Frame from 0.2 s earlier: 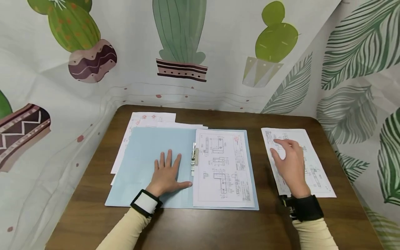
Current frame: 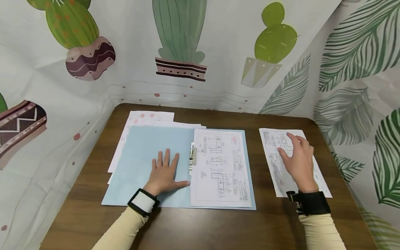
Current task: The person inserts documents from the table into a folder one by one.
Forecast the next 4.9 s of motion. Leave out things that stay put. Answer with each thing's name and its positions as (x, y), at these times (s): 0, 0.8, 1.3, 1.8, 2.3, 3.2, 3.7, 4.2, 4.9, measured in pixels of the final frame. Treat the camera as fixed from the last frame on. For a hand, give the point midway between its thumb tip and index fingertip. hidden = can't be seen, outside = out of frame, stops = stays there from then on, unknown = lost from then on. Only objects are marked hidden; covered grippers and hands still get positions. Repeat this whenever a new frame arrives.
right hand: (281, 142) (304, 154) (306, 157) (304, 159) (303, 159) (302, 159) (310, 156) (316, 163) (320, 156)

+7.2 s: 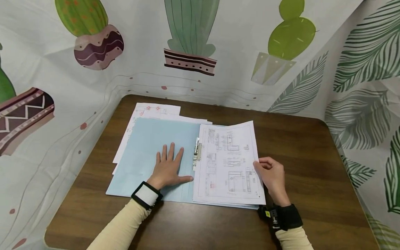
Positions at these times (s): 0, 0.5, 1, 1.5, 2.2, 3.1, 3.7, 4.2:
technical drawing sheet: (232, 163) (226, 164) (225, 164) (223, 164) (224, 165) stops
right hand: (252, 162) (247, 164) (246, 164) (245, 165) (246, 166) (250, 136) (224, 122) (211, 118)

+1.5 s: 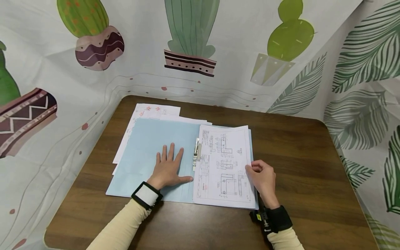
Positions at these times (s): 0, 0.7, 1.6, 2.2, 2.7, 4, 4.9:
right hand: (245, 166) (245, 166) (250, 136) (223, 123) (211, 119) (197, 122) (197, 123)

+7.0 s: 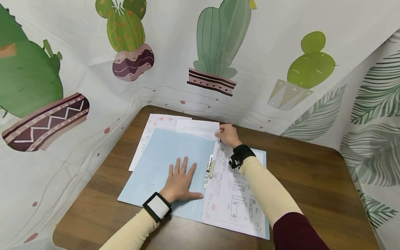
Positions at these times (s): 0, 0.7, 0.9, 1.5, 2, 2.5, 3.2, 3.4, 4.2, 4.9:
printed text sheet with a small diagram: (198, 129) (199, 124) (202, 121) (241, 105) (264, 132) (264, 160) (257, 174) (255, 177) (245, 186) (240, 186)
right hand: (215, 134) (216, 116) (220, 108) (267, 86) (294, 115) (291, 140) (280, 153) (278, 155) (265, 161) (259, 160)

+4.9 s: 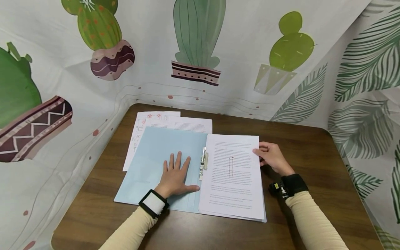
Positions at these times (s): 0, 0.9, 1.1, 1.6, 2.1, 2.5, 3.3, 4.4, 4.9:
right hand: (250, 148) (248, 148) (248, 148) (249, 146) (247, 149) (247, 150) (245, 137) (210, 120) (202, 120)

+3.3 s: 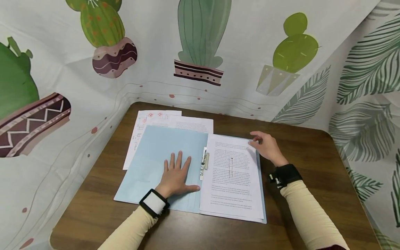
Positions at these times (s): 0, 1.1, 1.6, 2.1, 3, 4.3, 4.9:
right hand: (246, 138) (212, 120) (204, 119) (201, 122) (201, 124) (204, 122) (204, 119)

